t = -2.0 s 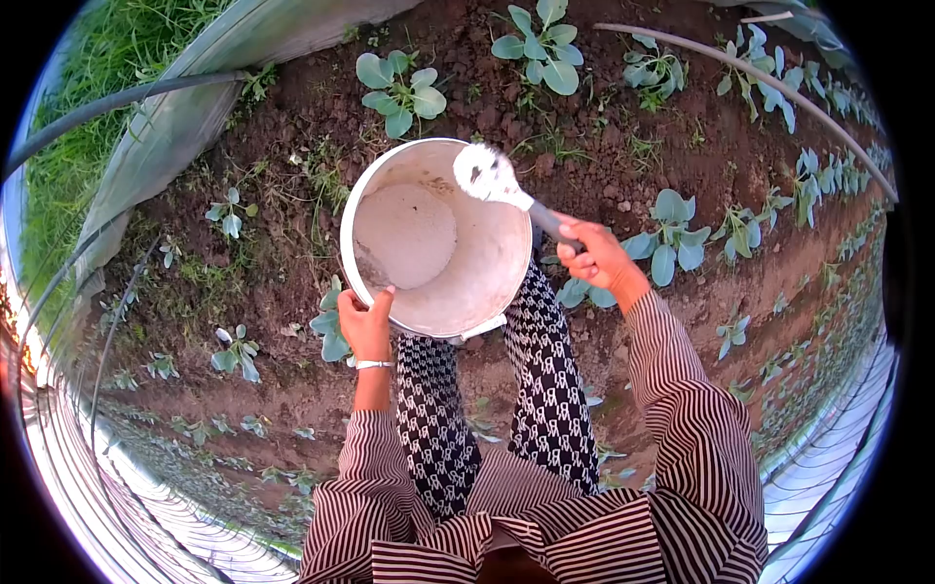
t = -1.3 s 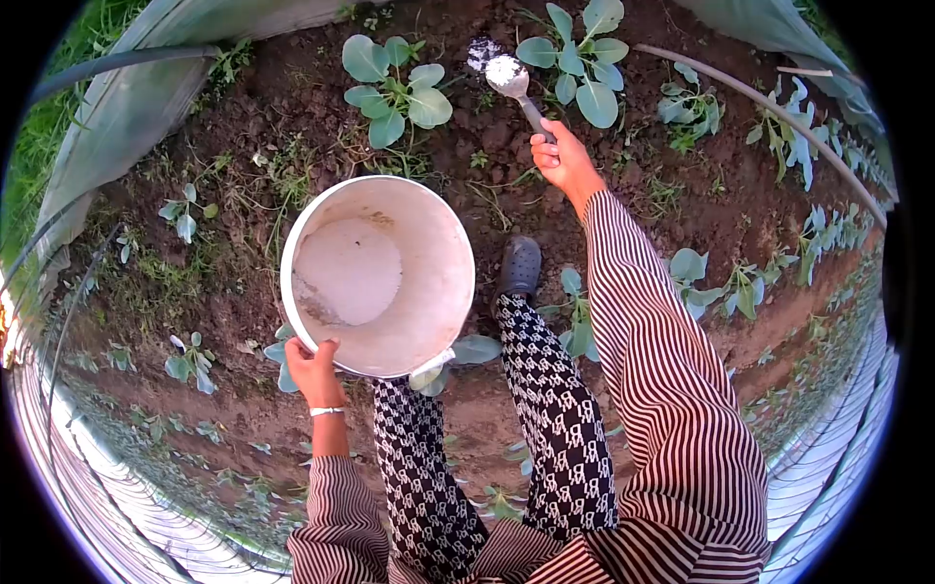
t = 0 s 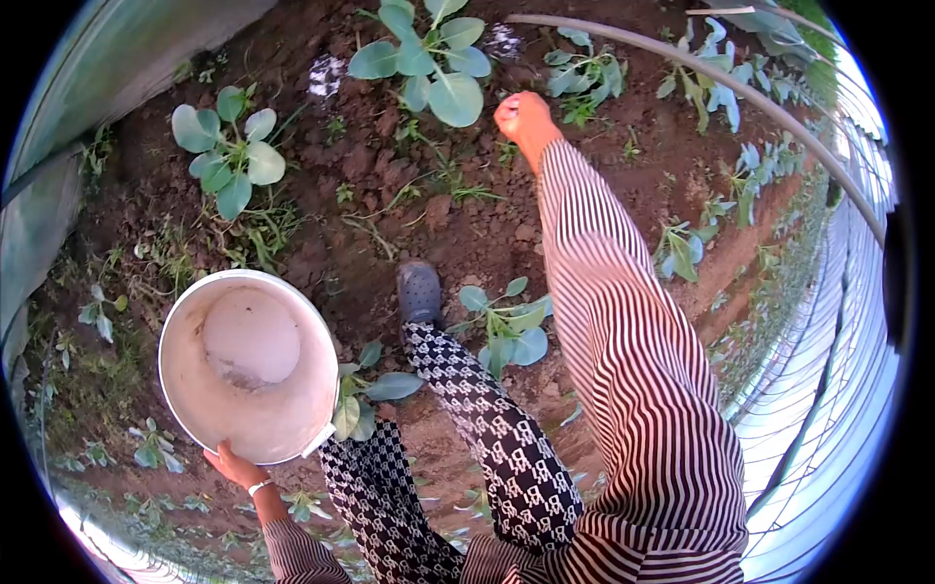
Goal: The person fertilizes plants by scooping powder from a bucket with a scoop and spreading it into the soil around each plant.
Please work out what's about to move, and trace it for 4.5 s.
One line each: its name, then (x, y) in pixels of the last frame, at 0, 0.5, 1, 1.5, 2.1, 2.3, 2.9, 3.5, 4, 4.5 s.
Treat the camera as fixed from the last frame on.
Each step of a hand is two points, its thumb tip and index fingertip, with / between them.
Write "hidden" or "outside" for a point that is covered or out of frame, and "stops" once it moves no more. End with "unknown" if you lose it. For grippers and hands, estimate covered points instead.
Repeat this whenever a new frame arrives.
white plastic bucket: (248, 366) (252, 367) (248, 376) (246, 379) (250, 376) (247, 376) (231, 398) (269, 533) (449, 577) (566, 495)
metal scoop with gray handle: (508, 105) (535, 116) (304, 175) (363, 13) (332, 58) (323, 69) (588, 469) (555, 527) (627, 489) (691, 456)
left hand: (221, 441)/(209, 435) (226, 441)/(220, 435) (224, 451)/(215, 442) (223, 453)/(214, 443) (230, 449)/(218, 439) (225, 449)/(216, 441) (211, 451)/(208, 449) outside/(232, 569) outside (537, 558)/(517, 543)
right hand: (514, 94)/(519, 95) (527, 145)/(526, 149) (318, 153)/(324, 157) (367, 38)/(383, 21) (356, 115)/(357, 72) (349, 124)/(351, 83) (569, 507)/(587, 482) (546, 532)/(542, 535) (617, 502)/(614, 505) (681, 473)/(677, 470)

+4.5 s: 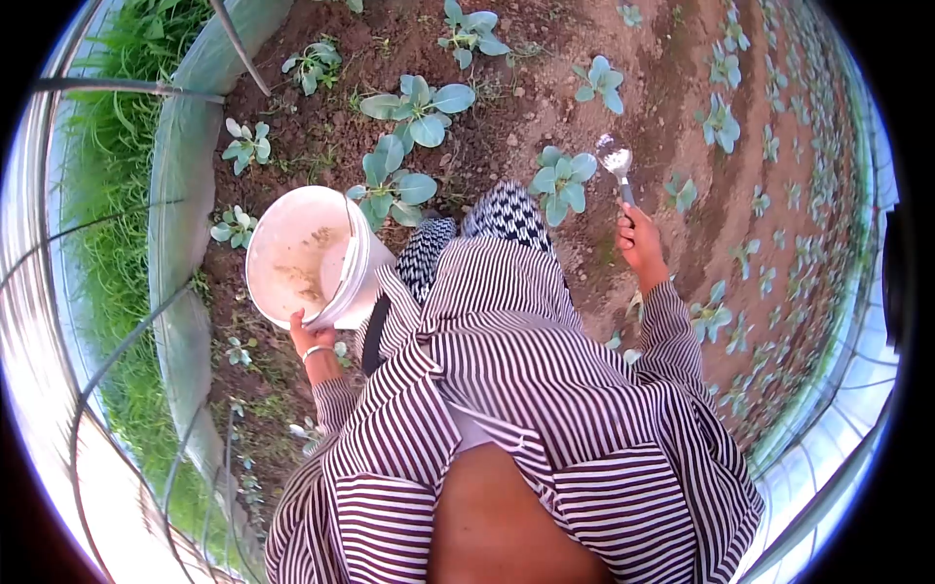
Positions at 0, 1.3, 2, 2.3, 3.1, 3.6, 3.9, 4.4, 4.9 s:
white plastic bucket: (316, 260) (404, 161) (427, 195) (437, 199) (459, 217) (458, 229) (458, 230) (449, 217) (428, 177)
metal scoop with gray handle: (621, 174) (406, 141) (424, 176) (416, 134) (387, 130) (441, 145) (421, 144) (423, 152) (418, 116)
left hand: (298, 307)/(307, 307) (440, 204)/(428, 234) (454, 235)/(454, 254) (461, 239)/(461, 251) (481, 243)/(478, 257) (483, 250)/(481, 263) (482, 248)/(483, 262) (472, 238)/(470, 254) (447, 207)/(449, 221)
right hand: (628, 205)/(624, 206) (422, 128)/(421, 128) (439, 138)/(433, 149) (433, 104)/(425, 114) (398, 124)/(394, 122) (433, 137)/(433, 135) (418, 135)/(417, 134) (416, 148)/(418, 146) (437, 98)/(435, 102)

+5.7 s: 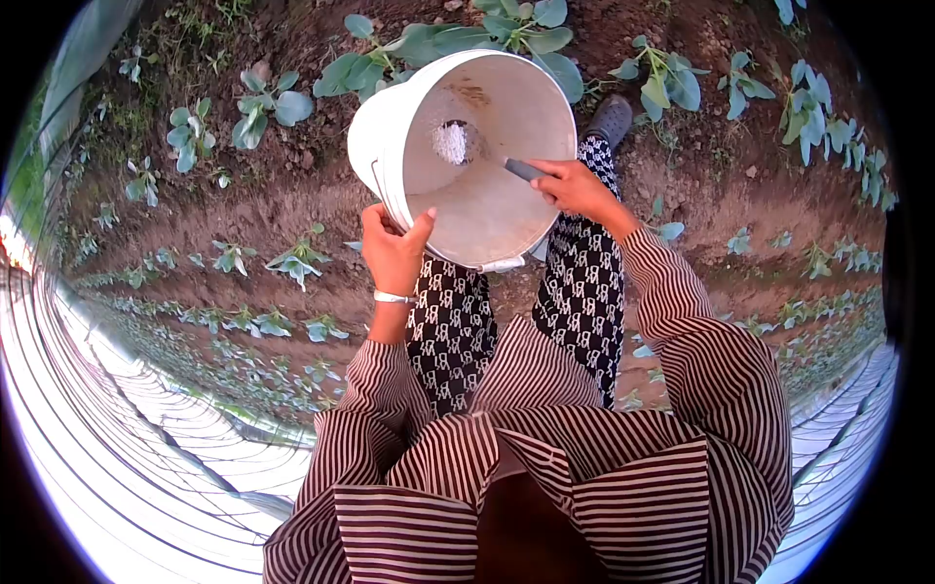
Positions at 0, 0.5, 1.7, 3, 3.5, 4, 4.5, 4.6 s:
white plastic bucket: (465, 158) (463, 149) (404, 170) (504, 170) (560, 129) (634, 68) (610, 28) (602, 16)
metal scoop with gray handle: (489, 156) (613, 127) (592, 45) (524, 136) (603, 124) (740, 74) outside outside
left hand: (425, 214)/(396, 213) (401, 200)/(383, 206) (364, 234)/(349, 225) (481, 251)/(437, 237) (526, 194)/(486, 188) (565, 121)/(540, 132) (587, 86)/(530, 69) (594, 69)/(522, 53)
right hand: (537, 184)/(525, 166) (643, 177)/(635, 157) (599, 57)/(600, 61) (518, 144)/(519, 127) (646, 175)/(633, 153) (780, 146)/(759, 111) outside outside

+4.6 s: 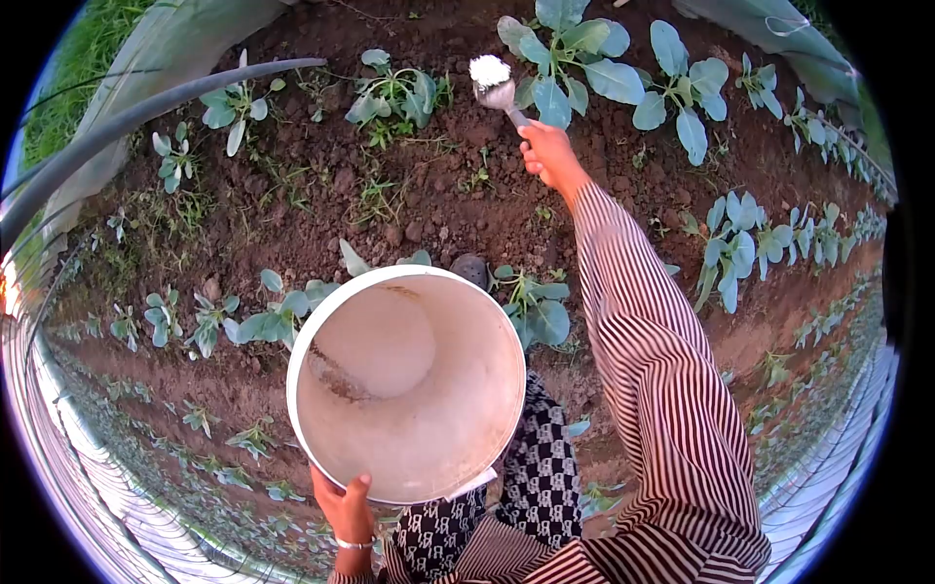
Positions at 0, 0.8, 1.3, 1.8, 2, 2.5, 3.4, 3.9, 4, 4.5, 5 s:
white plastic bucket: (406, 384) (387, 363) (386, 373) (379, 367) (378, 375) (374, 348) (501, 377) (519, 349) (519, 342) (455, 336) (438, 336)
metal scoop with gray handle: (507, 105) (453, 117) (472, 80) (493, 109) (493, 79) (494, 39) (483, 322) (606, 374) (632, 368) (615, 251) (589, 266)
left hand: (364, 476)/(333, 447) (352, 456)/(334, 451) (356, 470)/(350, 463) (360, 471)/(354, 461) (359, 479)/(354, 470) (341, 451)/(314, 429) (443, 459)/(403, 444) (449, 420)/(423, 416) (450, 411)/(424, 406) (410, 422)/(376, 395) (406, 426)/(371, 401)
right hand: (525, 128)/(520, 127) (467, 109)/(470, 111) (486, 81)/(488, 82) (498, 103)/(502, 105) (501, 87)/(502, 92) (513, 82)/(519, 59) (506, 356)/(505, 348) (637, 429)/(626, 404) (652, 420)/(644, 398) (616, 283)/(623, 269) (597, 293)/(599, 274)

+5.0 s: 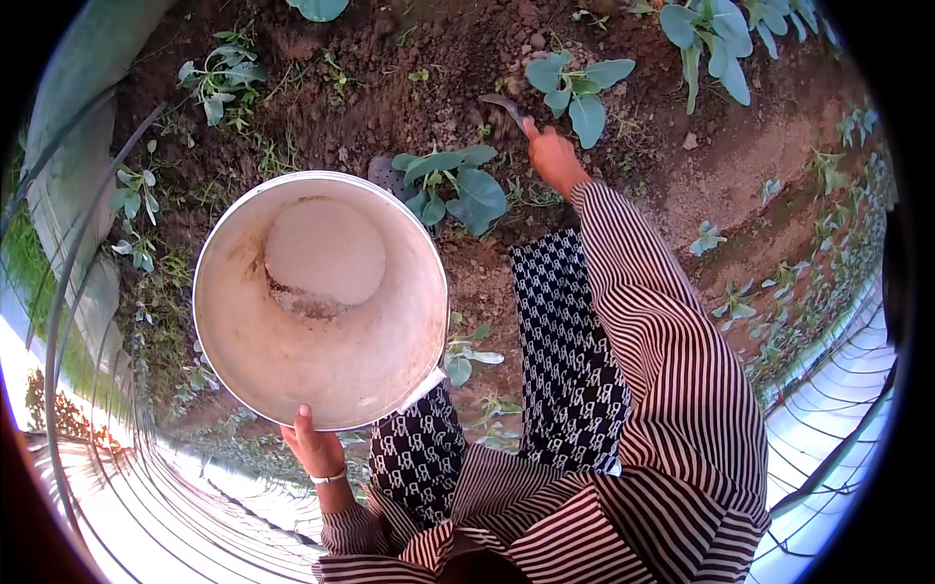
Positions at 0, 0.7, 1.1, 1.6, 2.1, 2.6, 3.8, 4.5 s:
white plastic bucket: (320, 301) (346, 397) (447, 515) (537, 543) (689, 571) (792, 547) (753, 434) (556, 361)
metal scoop with gray handle: (511, 111) (693, 239) (769, 370) (838, 318) hidden (780, 224) (854, 427) outside
left hand: (302, 411)/(288, 389) (358, 506)/(344, 475) outside/(398, 561) outside/(455, 551) (646, 583)/(578, 579) (796, 535)/(755, 548) (692, 494)/(662, 490) (581, 453)/(566, 441)
right hand: (536, 139)/(531, 114) (696, 274)/(703, 251) (762, 385)/(760, 388) (833, 342)/(828, 337) unknown

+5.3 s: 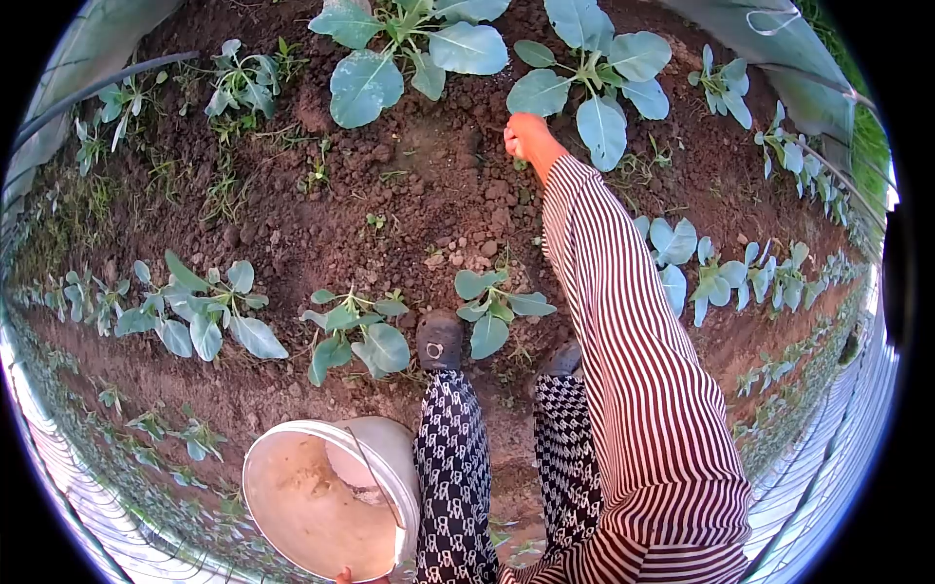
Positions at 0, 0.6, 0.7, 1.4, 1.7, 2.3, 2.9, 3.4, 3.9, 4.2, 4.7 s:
white plastic bucket: (330, 499) (330, 488) (332, 488) (409, 536) (448, 553) (416, 504) (387, 479) (382, 474) (378, 471) (387, 478) (458, 569)
metal scoop with gray handle: (510, 139) (488, 98) (498, 91) (444, 474) (416, 420) (543, 521) (592, 336) (553, 337) (554, 349) (606, 334) (685, 482)
left hand: (340, 571)/(346, 553) (339, 568)/(343, 552) (341, 567)/(342, 553) outside outside outside/(373, 577) (385, 579)/(364, 551) (389, 571)/(363, 544) (385, 571)/(363, 543) (389, 575)/(368, 544) outside
right hand: (509, 123)/(512, 122) (501, 102)/(505, 104) (507, 100)/(512, 102) (486, 494)/(482, 472) (443, 442)/(444, 425) (613, 532)/(595, 498) (598, 355)/(593, 350) (561, 328)/(564, 333) (564, 342)/(566, 346) (612, 329)/(609, 339) (684, 505)/(677, 501)

